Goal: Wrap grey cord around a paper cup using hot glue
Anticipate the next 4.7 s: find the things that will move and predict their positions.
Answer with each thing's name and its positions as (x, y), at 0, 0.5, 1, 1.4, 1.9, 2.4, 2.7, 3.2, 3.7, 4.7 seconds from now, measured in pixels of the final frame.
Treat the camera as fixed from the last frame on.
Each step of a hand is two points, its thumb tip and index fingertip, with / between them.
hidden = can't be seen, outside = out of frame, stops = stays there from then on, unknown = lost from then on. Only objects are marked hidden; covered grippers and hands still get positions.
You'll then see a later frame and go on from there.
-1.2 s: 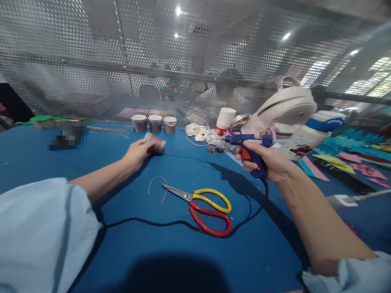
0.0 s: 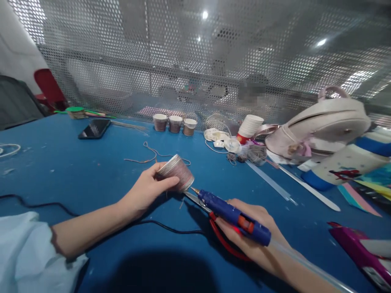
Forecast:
cord-wrapped paper cup: (178, 173) (177, 173) (183, 186) (182, 190) (183, 189) (177, 179) (177, 178) (178, 179) (178, 179) (178, 182)
blue hot glue gun: (232, 216) (226, 219) (237, 214) (225, 221) (239, 217) (230, 223) (229, 222) (227, 223) (230, 223) (229, 226)
left hand: (179, 178)/(175, 170) (178, 181)/(180, 169) (188, 185)/(188, 186) (192, 188)/(193, 191) (194, 196)/(190, 193) (187, 188)/(177, 173) (187, 189)/(177, 172) (187, 190)/(180, 174) (187, 190)/(181, 176) (187, 191)/(182, 178)
right hand: (219, 217)/(219, 222) (216, 225)/(215, 223) (216, 214)/(218, 208) (209, 225)/(213, 216) (219, 217)/(220, 208) (219, 224)/(217, 224) (219, 224)/(218, 224) (218, 230)/(216, 225) (220, 229)/(220, 228) (221, 230)/(218, 226)

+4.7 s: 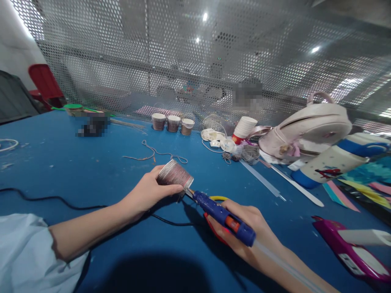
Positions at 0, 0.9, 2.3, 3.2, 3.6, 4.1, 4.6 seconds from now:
cord-wrapped paper cup: (176, 177) (174, 177) (178, 182) (180, 184) (181, 185) (179, 179) (176, 175)
blue hot glue gun: (222, 217) (218, 221) (222, 221) (225, 221) (223, 218) (224, 219) (236, 201)
left hand: (184, 186)/(179, 174) (183, 180)/(177, 177) (184, 187)/(183, 187) (185, 185)/(184, 186) (185, 187)/(188, 187) (185, 186)/(183, 184) (182, 185)/(180, 176)
right hand: (215, 220)/(212, 217) (211, 230)/(215, 229) (212, 223)/(215, 222) (212, 220)/(214, 217) (212, 218)/(213, 216) (212, 221)/(215, 217) (217, 205)/(223, 211)

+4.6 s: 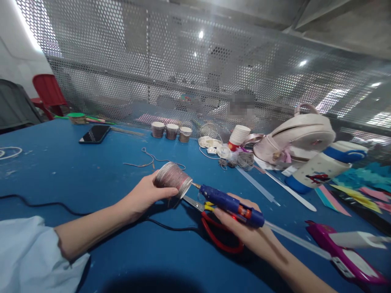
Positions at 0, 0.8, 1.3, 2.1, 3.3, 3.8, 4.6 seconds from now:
blue hot glue gun: (230, 205) (226, 210) (225, 215) (223, 218) (223, 215) (224, 212) (224, 216)
left hand: (180, 190)/(178, 181) (178, 191)/(176, 170) (178, 192)/(176, 170) (181, 191)/(178, 188) (181, 190)/(178, 188) (181, 193)/(179, 190) (180, 190)/(177, 185)
right hand: (213, 209)/(218, 215) (210, 214)/(220, 224) (212, 213)/(220, 224) (210, 217)/(214, 223) (209, 214)/(215, 220) (210, 211)/(218, 221) (211, 216)/(217, 222)

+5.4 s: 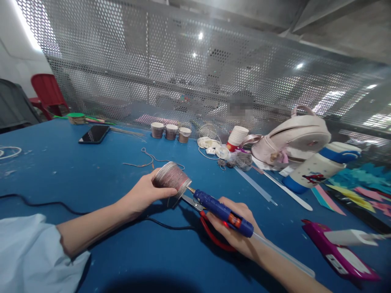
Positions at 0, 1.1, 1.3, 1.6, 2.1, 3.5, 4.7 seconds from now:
blue hot glue gun: (222, 212) (224, 206) (223, 205) (223, 201) (230, 199) (222, 202) (227, 199)
left hand: (178, 190)/(176, 175) (179, 190)/(176, 174) (179, 190)/(177, 176) (179, 191)/(179, 178) (180, 194)/(180, 181) (179, 190)/(177, 187) (179, 193)/(177, 177)
right hand: (208, 213)/(217, 221) (209, 209)/(216, 219) (208, 210)/(217, 221) (210, 206)/(222, 227) (217, 203)/(227, 224) (209, 206)/(220, 222) (212, 202)/(222, 222)

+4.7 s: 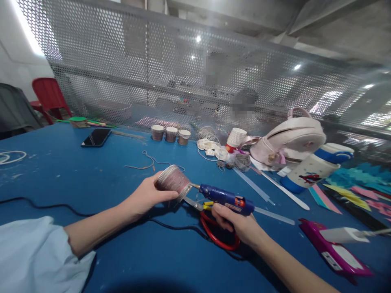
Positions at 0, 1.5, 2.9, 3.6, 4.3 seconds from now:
cord-wrapped paper cup: (174, 182) (172, 178) (134, 150) (143, 166) (131, 166)
blue hot glue gun: (226, 199) (219, 204) (206, 178) (199, 176) (199, 176)
left hand: (179, 194)/(178, 179) (176, 191)/(173, 179) (135, 160)/(134, 155) (140, 178)/(136, 175) (130, 176)/(127, 173)
right hand: (212, 203)/(222, 221) (206, 209)/(212, 217) (209, 185)/(210, 178) (182, 189)/(182, 188) (168, 165)/(169, 162)

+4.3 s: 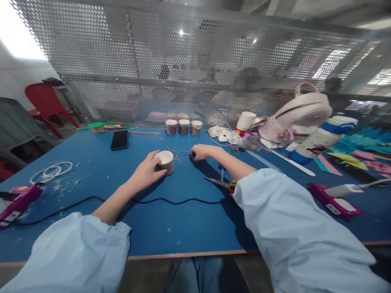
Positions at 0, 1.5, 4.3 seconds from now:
cord-wrapped paper cup: (164, 162) (175, 167) (179, 170)
long grey cord piece: (180, 154) (173, 150) (173, 150)
left hand: (166, 170)/(162, 168) (176, 180)/(178, 171) (225, 210)/(243, 216)
right hand: (189, 156)/(189, 153) (234, 171)/(229, 163) (230, 198)/(228, 198)

